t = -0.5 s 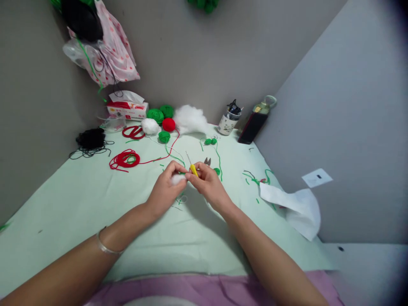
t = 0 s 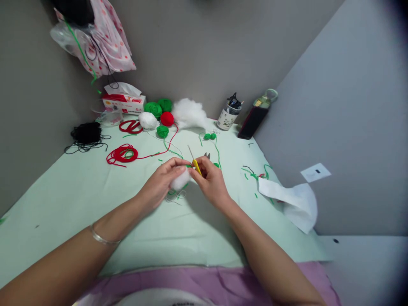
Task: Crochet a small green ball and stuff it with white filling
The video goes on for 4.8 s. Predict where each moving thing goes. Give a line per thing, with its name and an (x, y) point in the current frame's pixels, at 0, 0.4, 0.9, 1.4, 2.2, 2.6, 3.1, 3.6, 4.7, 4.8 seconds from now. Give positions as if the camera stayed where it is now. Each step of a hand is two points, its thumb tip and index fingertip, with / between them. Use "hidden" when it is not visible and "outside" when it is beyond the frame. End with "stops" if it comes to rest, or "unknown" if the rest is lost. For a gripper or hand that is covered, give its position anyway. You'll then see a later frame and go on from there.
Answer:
yellow crochet hook: (197, 167) (201, 176) (199, 185) (202, 181) (199, 189) (221, 163) (228, 179) stops
small green crochet piece: (189, 167) (182, 167) (178, 161) (180, 162) (177, 161) (166, 155) (180, 163) (185, 168) (187, 171) (185, 172)
small wad of white filling: (180, 180) (175, 177) (171, 172) (172, 171) (167, 168) (163, 169) (177, 179) (181, 182) (186, 187) (184, 189)
left hand: (188, 166)/(188, 166) (187, 169)/(182, 164) (180, 165)/(177, 160) (181, 166)/(180, 161) (180, 162)/(174, 159) (170, 155)/(164, 152) (182, 165)/(177, 163) (186, 168)/(180, 167) (192, 174)/(181, 172) (189, 175)/(179, 173)
right hand: (189, 170)/(194, 170) (196, 165)/(187, 168) (190, 174)/(181, 176) (193, 171)/(186, 174) (185, 181)/(176, 184) (219, 165)/(212, 165) (185, 179)/(188, 166) (202, 168)/(207, 177) (192, 179)/(195, 187) (190, 182)/(191, 190)

